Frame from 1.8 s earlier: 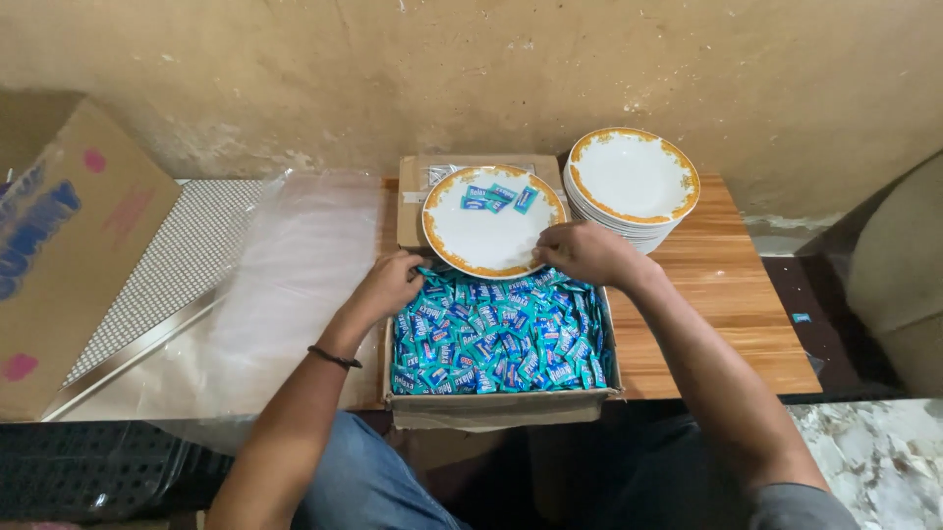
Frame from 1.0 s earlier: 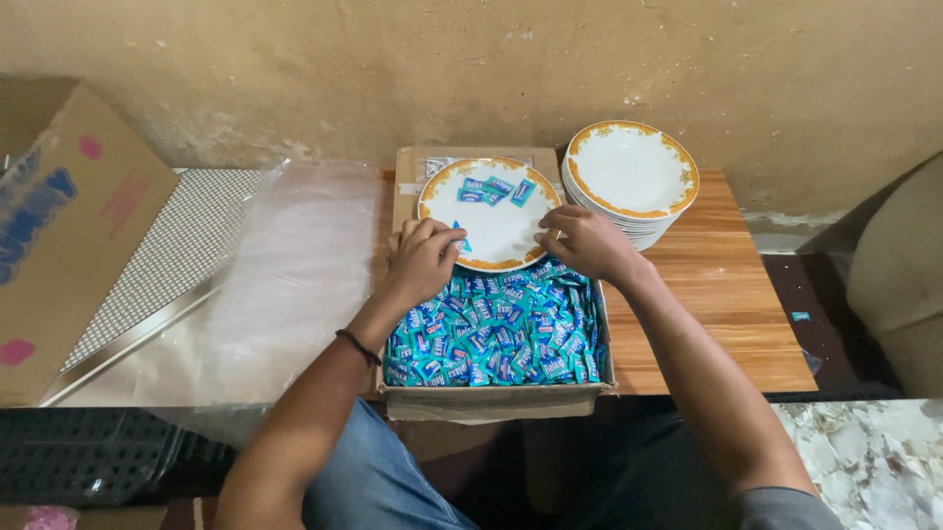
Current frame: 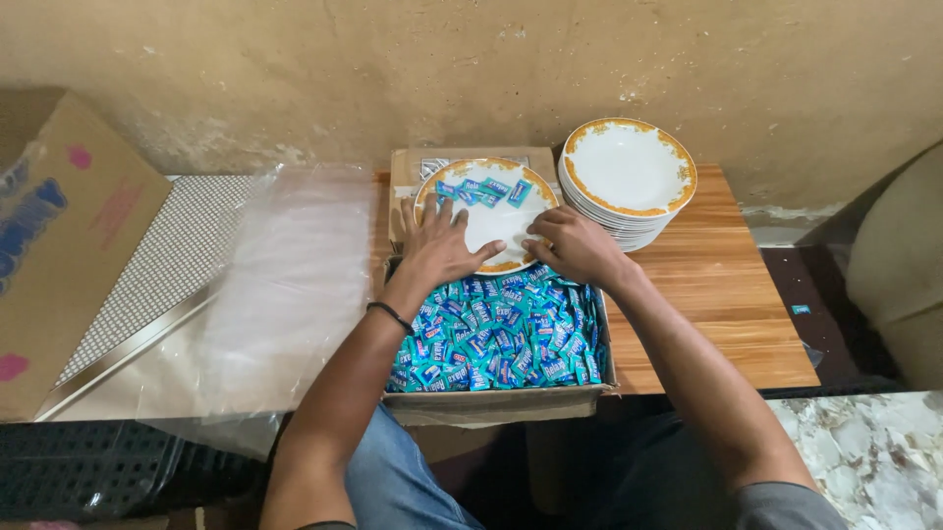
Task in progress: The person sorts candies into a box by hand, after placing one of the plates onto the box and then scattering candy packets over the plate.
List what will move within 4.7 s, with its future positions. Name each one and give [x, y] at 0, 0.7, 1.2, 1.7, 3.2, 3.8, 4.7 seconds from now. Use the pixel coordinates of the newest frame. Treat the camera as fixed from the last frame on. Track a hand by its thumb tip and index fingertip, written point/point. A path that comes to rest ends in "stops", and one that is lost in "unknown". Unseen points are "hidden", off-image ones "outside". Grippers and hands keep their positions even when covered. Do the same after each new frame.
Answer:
left hand: [502, 235]/[464, 218] [470, 285]/[442, 292] [449, 305]/[433, 283] [442, 296]/[436, 290] [436, 297]/[435, 292] [440, 290]/[440, 283] [469, 242]/[471, 241]
right hand: [530, 244]/[532, 233] [555, 280]/[575, 287] [533, 301]/[522, 271] [540, 289]/[532, 282] [503, 246]/[497, 227] [499, 237]/[494, 219] [519, 243]/[511, 239]

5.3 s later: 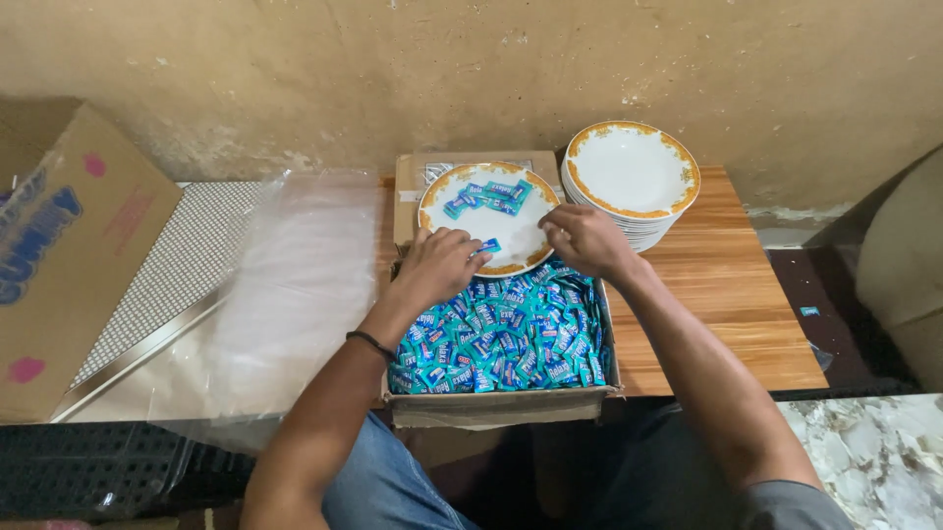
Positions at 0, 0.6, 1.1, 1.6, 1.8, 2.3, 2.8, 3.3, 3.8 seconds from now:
teal candy packets: [488, 246] [483, 220] [481, 204] stops
teal candy packets: hidden hidden hidden hidden hidden hidden hidden [541, 226] [516, 246]
left hand: [485, 254]/[479, 248] [525, 249]/[484, 224] [527, 238]/[488, 211] [423, 283]/[407, 279] [431, 304]/[417, 295] [447, 317]/[447, 287] [430, 306]/[441, 299] [432, 313]/[441, 298] [432, 305]/[437, 293]
right hand: [551, 229]/[548, 231] [580, 209]/[581, 219] [577, 222]/[582, 236] [562, 283]/[557, 261] [551, 299]/[550, 267] [548, 300]/[540, 286] [554, 285]/[550, 281] [549, 233]/[546, 226] [532, 252]/[518, 241]

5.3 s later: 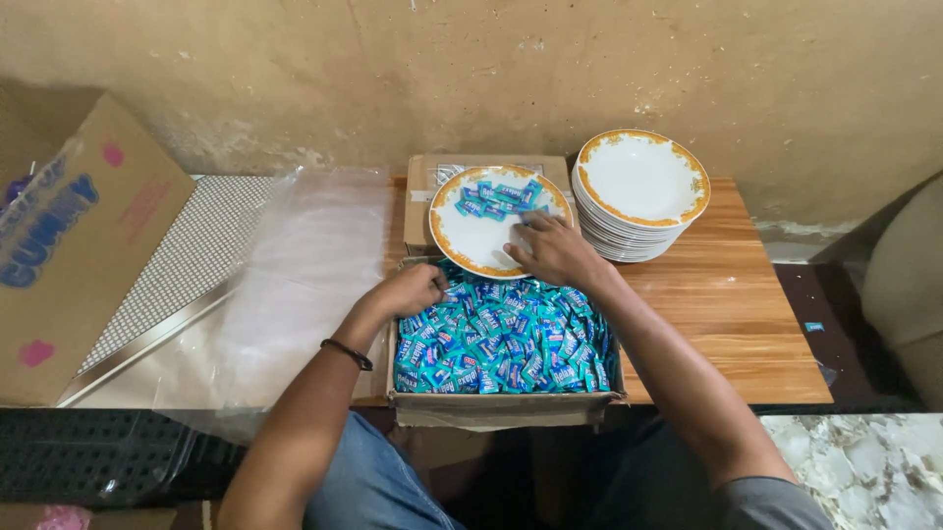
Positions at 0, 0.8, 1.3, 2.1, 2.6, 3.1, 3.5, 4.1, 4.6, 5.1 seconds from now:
teal candy packets: hidden [469, 247] [500, 243] [500, 218] stops
left hand: [439, 298]/[444, 300] [453, 254]/[456, 246] [506, 275]/[504, 258] [528, 249]/[492, 223] [531, 241]/[493, 222] [511, 264]/[500, 234] [436, 255]/[414, 269] [435, 288]/[428, 281] [424, 278]/[426, 278] [424, 272]/[421, 276]
right hand: [511, 246]/[516, 228] [596, 215]/[601, 222] [602, 215]/[610, 223] [597, 220]/[599, 230] [584, 227]/[589, 239] [585, 243]/[595, 259] [573, 297]/[565, 278] [561, 289]/[553, 277] [581, 276]/[568, 272] [601, 267]/[588, 264]

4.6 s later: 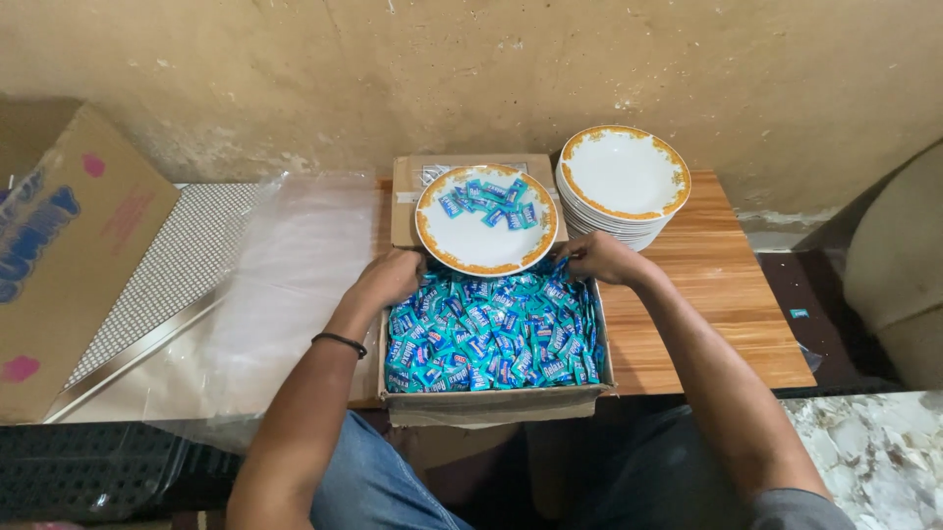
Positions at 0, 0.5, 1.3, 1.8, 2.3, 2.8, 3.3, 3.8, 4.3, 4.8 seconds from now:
teal candy packets: [563, 265] [578, 258] [502, 246] [491, 242] [501, 222] stops
teal candy packets: hidden hidden hidden hidden hidden hidden hidden [447, 237] [446, 213] [451, 216]
left hand: [412, 278]/[415, 278] [412, 272]/[409, 276] [413, 280]/[411, 278] [415, 279]/[412, 278] [412, 280]/[413, 278] [411, 278]/[410, 278] [399, 273]/[402, 278] [438, 231]/[442, 220] [494, 253]/[467, 233] [493, 257]/[469, 233]
right hand: [568, 271]/[556, 268] [587, 262]/[574, 259] [539, 238]/[525, 236] [504, 273]/[487, 260] [483, 260]/[497, 239] [478, 250]/[493, 228] [504, 248]/[505, 225] [514, 249]/[509, 220] [513, 252]/[509, 228] [522, 252]/[515, 237]

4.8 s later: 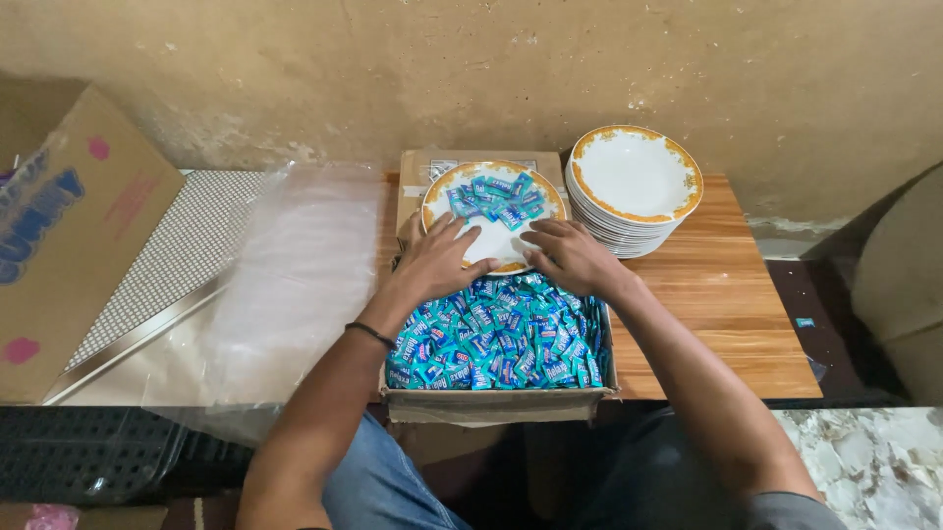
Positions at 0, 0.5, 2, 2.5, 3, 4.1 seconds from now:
teal candy packets: hidden hidden hidden [543, 231] [512, 231] [483, 227]
left hand: [500, 257]/[477, 232] [449, 272]/[432, 285] [446, 289]/[437, 282] [438, 283]/[430, 274] [436, 285]/[429, 280] [437, 283]/[431, 283]
right hand: [530, 252]/[523, 236] [552, 295]/[554, 292] [535, 296]/[530, 293] [555, 235]/[551, 224] [533, 257]/[529, 248] [491, 261]/[491, 240]

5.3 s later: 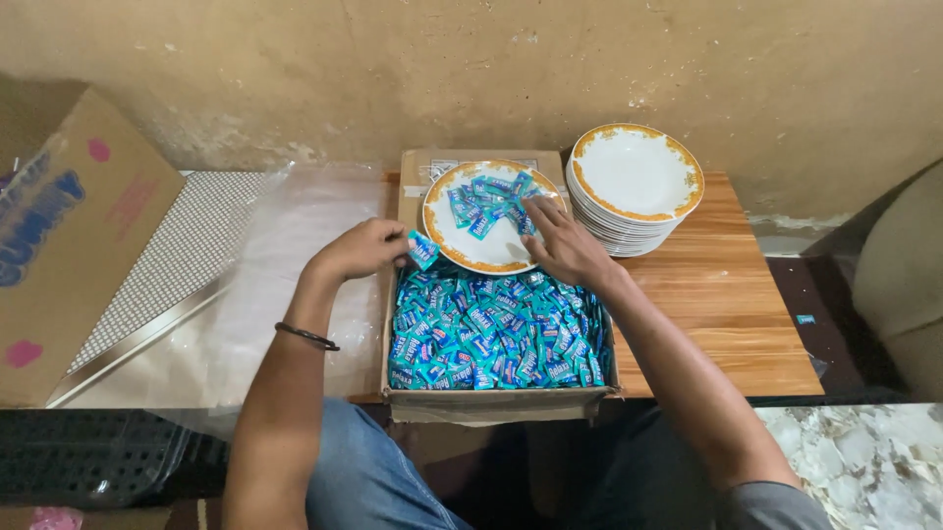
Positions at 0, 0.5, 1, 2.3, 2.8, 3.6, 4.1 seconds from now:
teal candy packets: [421, 249] [473, 227] [465, 215] stops
left hand: [405, 246]/[403, 259] [452, 221]/[447, 220] [510, 247]/[474, 222] [442, 267]/[419, 273] [437, 296]/[428, 283] [434, 292]/[431, 283] [441, 294]/[438, 287]
right hand: [524, 238]/[523, 201] [525, 241]/[523, 200] [525, 241]/[521, 201] [576, 251]/[588, 265] [547, 291]/[557, 289] [522, 294]/[538, 286] [529, 299]/[531, 289]

